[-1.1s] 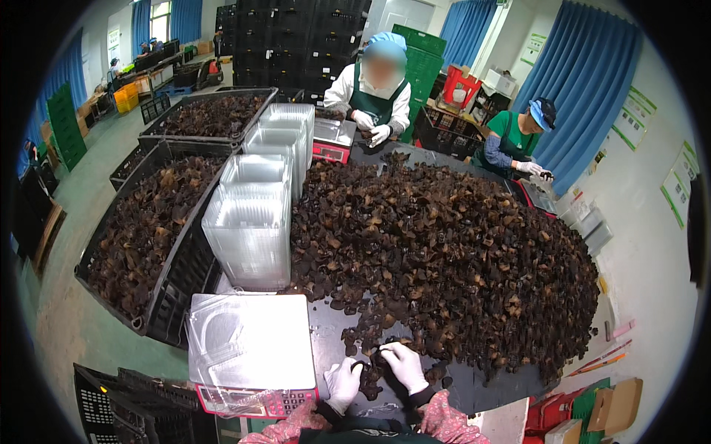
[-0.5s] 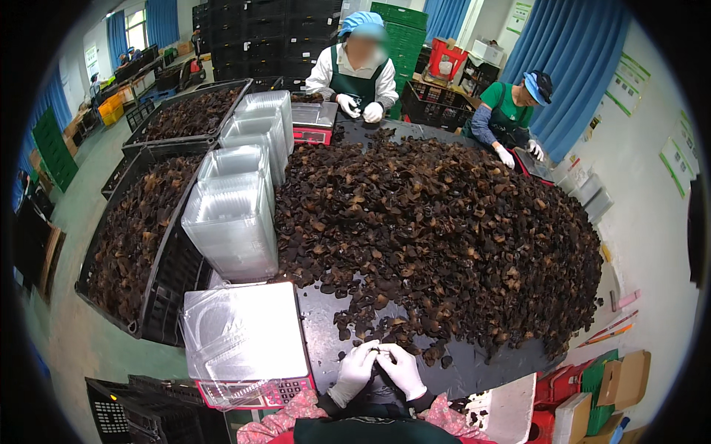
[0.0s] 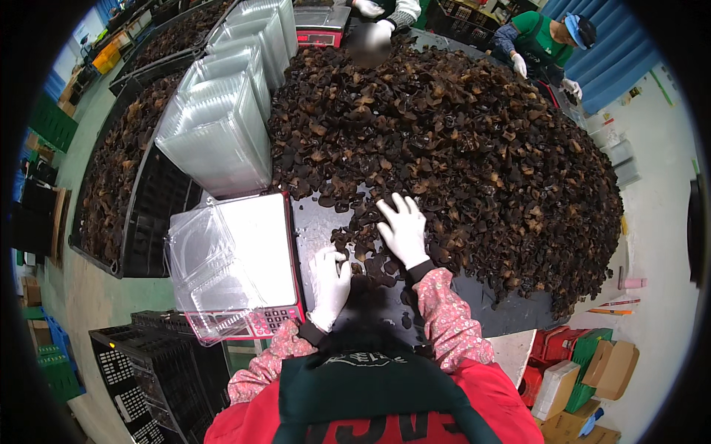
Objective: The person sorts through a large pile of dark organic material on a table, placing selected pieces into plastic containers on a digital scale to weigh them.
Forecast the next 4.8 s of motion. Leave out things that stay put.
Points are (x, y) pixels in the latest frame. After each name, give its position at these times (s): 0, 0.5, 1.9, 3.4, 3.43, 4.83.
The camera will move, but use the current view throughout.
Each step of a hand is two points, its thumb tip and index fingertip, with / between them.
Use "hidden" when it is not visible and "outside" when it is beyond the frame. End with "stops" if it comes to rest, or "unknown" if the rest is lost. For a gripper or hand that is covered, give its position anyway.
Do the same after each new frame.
small bunch of dark wood ear mushrooms: (367, 242) (371, 253) (375, 266) (399, 257) (400, 257) (384, 262)
left hand: (344, 264)/(341, 255) (359, 273)/(357, 259) (342, 299)/(328, 270) (376, 287)/(373, 278) (376, 287)/(373, 279) (363, 272)/(364, 262)
right hand: (382, 225)/(382, 202) (380, 229)/(381, 221) (430, 255)/(443, 237) (437, 265)/(433, 260) (436, 260)/(433, 254) (404, 259)/(406, 255)

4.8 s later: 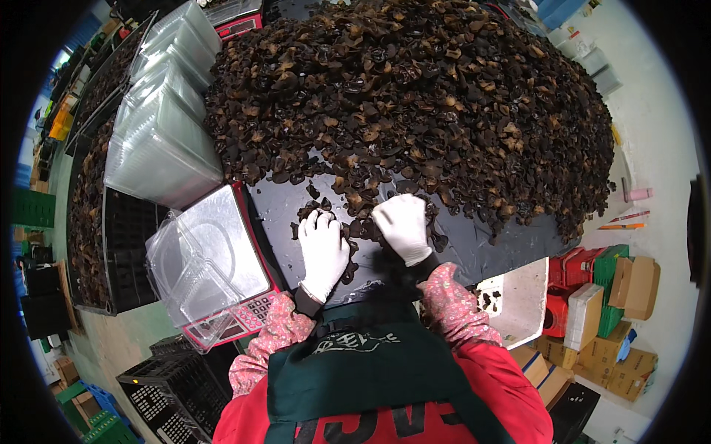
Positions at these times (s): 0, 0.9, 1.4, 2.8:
small bunch of dark wood ear mushrooms: (358, 222) (385, 224) (373, 228) (342, 229)
left hand: (340, 238)/(336, 227) (368, 210)/(372, 191) (328, 254)/(336, 248) (351, 261)/(328, 215)
right hand: (378, 213)/(379, 208) (477, 274)/(484, 275) (425, 230)/(440, 211) (371, 242)/(357, 203)

